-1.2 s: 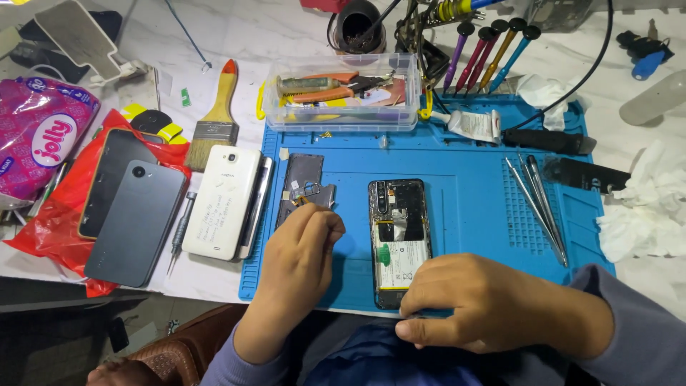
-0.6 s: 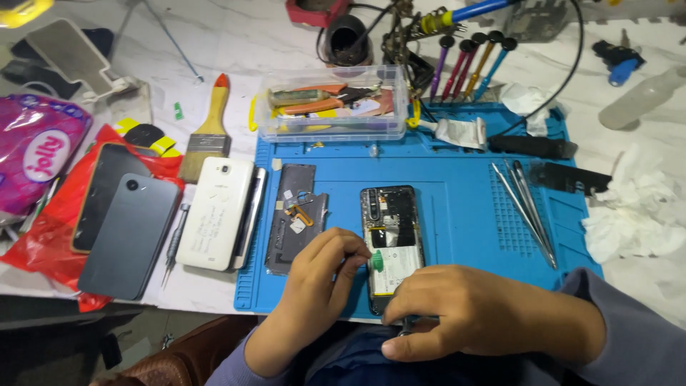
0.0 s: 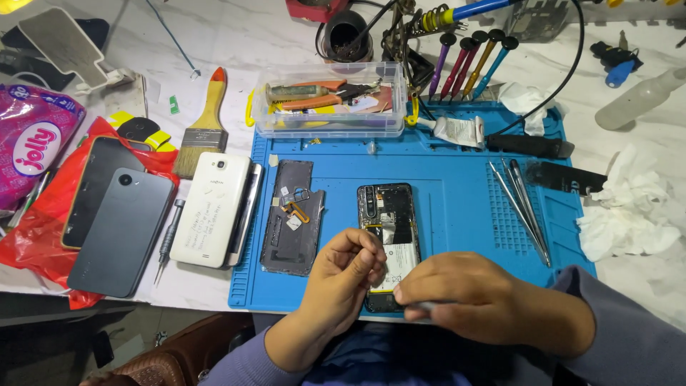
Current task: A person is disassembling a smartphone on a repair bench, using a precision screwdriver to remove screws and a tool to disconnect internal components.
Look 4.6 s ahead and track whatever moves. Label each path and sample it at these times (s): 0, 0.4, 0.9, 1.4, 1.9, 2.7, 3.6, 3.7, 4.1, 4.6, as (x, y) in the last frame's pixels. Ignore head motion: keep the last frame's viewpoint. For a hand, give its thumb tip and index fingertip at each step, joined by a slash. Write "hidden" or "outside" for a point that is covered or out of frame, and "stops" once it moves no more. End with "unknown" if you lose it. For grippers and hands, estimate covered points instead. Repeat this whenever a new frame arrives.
silver precision screwdriver: (424, 307) (453, 286) (460, 289) (455, 286) (465, 237) (454, 192) (448, 193) (447, 195) stops
left hand: (372, 249)/(370, 253) (378, 256)/(377, 257) (379, 257)/(378, 258) (380, 258)/(380, 257) (381, 262)/(383, 250) (428, 296)/(414, 252) (425, 333)/(435, 281) (424, 329)/(428, 287) (418, 293)/(378, 281) (420, 297)/(386, 254)
right hand: (424, 312)/(402, 298) (446, 288)/(494, 283) (449, 289)/(502, 294) (443, 292)/(494, 289) (452, 244)/(505, 224) (436, 203)/(463, 176) (434, 202)/(457, 176) (433, 204)/(457, 177) (436, 209)/(463, 183) (435, 208)/(463, 184)

